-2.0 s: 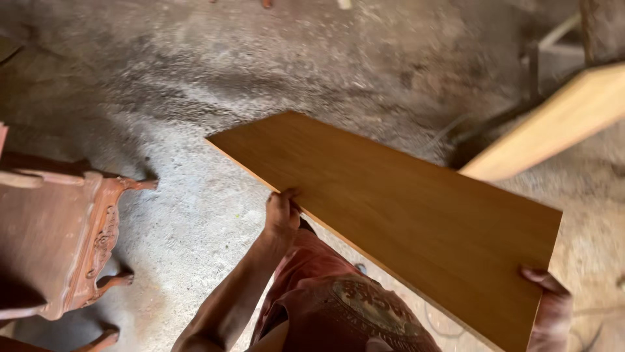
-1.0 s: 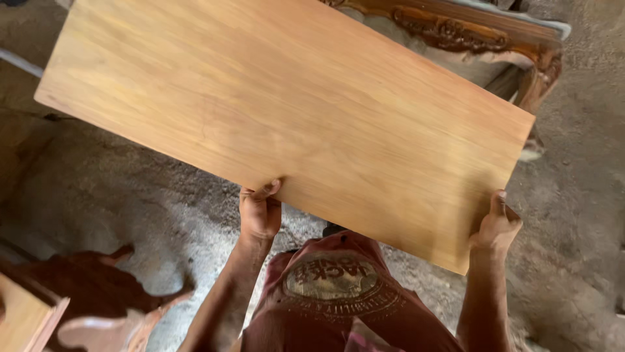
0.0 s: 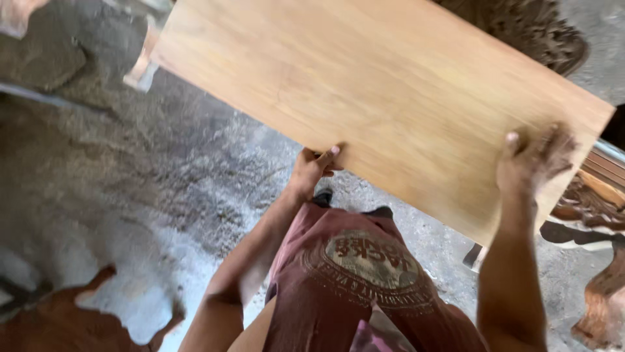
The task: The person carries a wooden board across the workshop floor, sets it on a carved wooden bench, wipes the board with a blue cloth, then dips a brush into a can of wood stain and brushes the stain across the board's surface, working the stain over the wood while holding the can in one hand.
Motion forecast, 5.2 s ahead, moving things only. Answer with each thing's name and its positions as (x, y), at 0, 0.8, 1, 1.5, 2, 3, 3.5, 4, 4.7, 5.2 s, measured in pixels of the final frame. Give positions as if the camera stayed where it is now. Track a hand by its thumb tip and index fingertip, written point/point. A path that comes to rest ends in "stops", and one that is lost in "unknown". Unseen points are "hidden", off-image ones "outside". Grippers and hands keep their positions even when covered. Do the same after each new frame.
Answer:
light wooden board: (381, 98) (400, 77) stops
left hand: (333, 147)/(333, 146) (332, 155)/(311, 123) (256, 154)/(249, 154) (115, 179)/(101, 168) (43, 67)/(36, 51) outside outside outside outside outside
right hand: (512, 133)/(562, 124) (391, 100)/(405, 58) (397, 87)/(424, 47) (371, 42)/(419, 25) unknown

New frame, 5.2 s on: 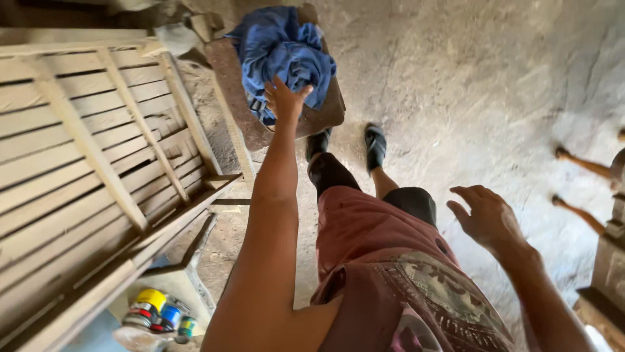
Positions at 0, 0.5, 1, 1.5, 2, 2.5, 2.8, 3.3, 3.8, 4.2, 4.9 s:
blue cloth: (283, 61) (296, 72) (390, 138) (443, 225) (422, 259) (411, 283) (450, 332) outside outside outside outside
round metal lid: (280, 125) (280, 125) (280, 125) (293, 131) (299, 137) (385, 163) (499, 293) outside outside outside outside
left hand: (312, 84)/(277, 72) (277, 79)/(278, 67) (297, 127)/(268, 102) (289, 140)/(262, 107) (298, 140)/(273, 111) (363, 164)/(368, 126) (451, 262)/(487, 239) outside outside outside outside
right hand: (450, 203)/(453, 188) (383, 177)/(401, 132) (399, 176)/(428, 158) (421, 254)/(450, 221) (413, 288)/(429, 275) (408, 311)/(431, 305) (445, 347)/(456, 347) outside outside outside outside

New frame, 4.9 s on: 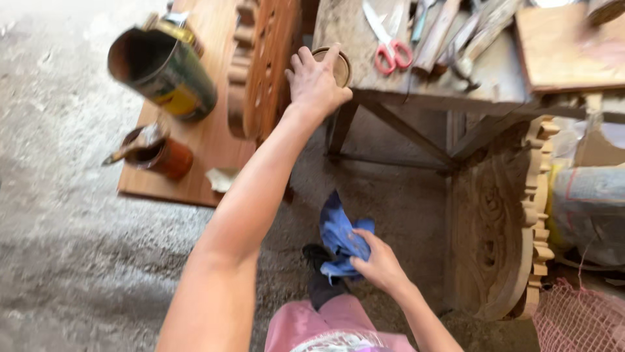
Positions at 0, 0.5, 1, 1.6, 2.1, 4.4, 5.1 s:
blue cloth: (342, 238) (365, 243) (205, 258) (3, 310) hidden outside hidden
round metal lid: (331, 67) (370, 38) hidden hidden hidden hidden hidden
left hand: (349, 96)/(335, 47) (379, 70)/(371, 30) (183, 259)/(172, 251) outside outside outside outside
right hand: (354, 261)/(356, 232) (371, 252)/(378, 230) (218, 257)/(203, 237) (2, 286)/outside outside outside outside

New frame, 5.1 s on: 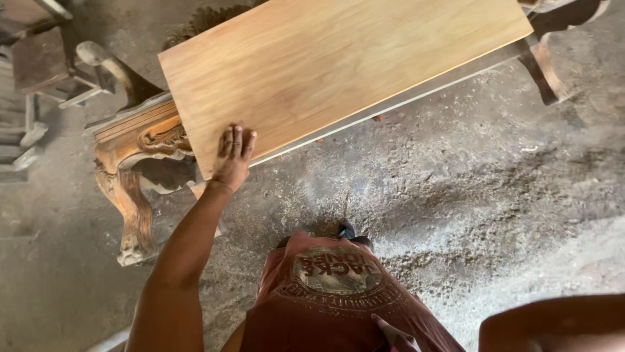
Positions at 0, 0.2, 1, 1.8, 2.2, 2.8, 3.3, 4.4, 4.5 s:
light wooden board: (337, 64) (331, 77) stops
small jar of brown wood stain: hidden hidden hidden outside outside outside outside (310, 224) (306, 205)
paintbrush with dark-tipped yellow handle: hidden hidden hidden outside outside outside outside (356, 218) (360, 198)
left hand: (251, 155)/(258, 125) (250, 148)/(255, 120) (343, 314)/(359, 300) outside outside outside outside (331, 237)/(289, 197) (328, 220)/(282, 182)
right hand: (619, 193)/outside outside (328, 323)/(381, 302) unknown

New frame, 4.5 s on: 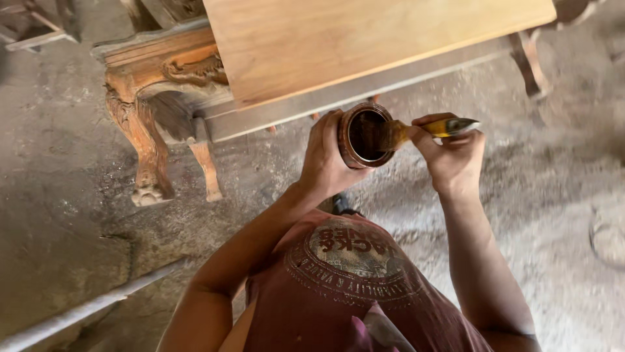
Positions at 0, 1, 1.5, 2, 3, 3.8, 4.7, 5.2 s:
small jar of brown wood stain: (366, 136) (324, 1) (300, 8) (299, 8) (302, 5) outside outside outside
paintbrush with dark-tipped yellow handle: (425, 129) outside outside outside outside outside outside outside
left hand: (372, 162)/(339, 113) (347, 39)/outside (326, 45)/(268, 11) (322, 44)/(267, 14) (326, 42)/(270, 9) (344, 33)/outside (367, 26)/outside (358, 38)/outside
right hand: (413, 129)/(417, 123) outside outside outside outside outside outside outside

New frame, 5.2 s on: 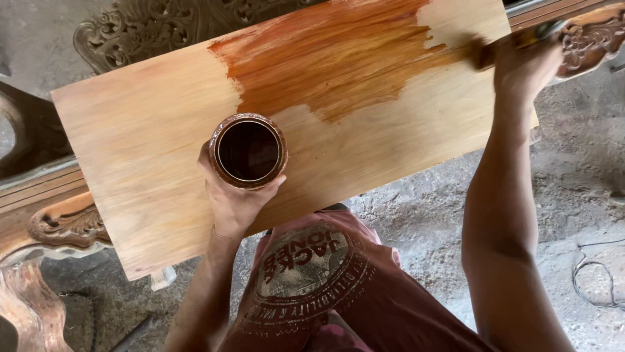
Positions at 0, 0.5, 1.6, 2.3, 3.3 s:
small jar of brown wood stain: (249, 151) (245, 154) (264, 142) (265, 144) (248, 159)
paintbrush with dark-tipped yellow handle: (513, 44) (512, 2) (268, 9) outside (421, 31)
left hand: (282, 175)/(214, 139) (280, 177)/(210, 141) (299, 170)/(229, 130) (300, 171)/(230, 131) (285, 182)/(208, 152)
right hand: (499, 21)/(504, 24) outside/(484, 4) (285, 8)/(294, 11) outside (409, 26)/(412, 28)

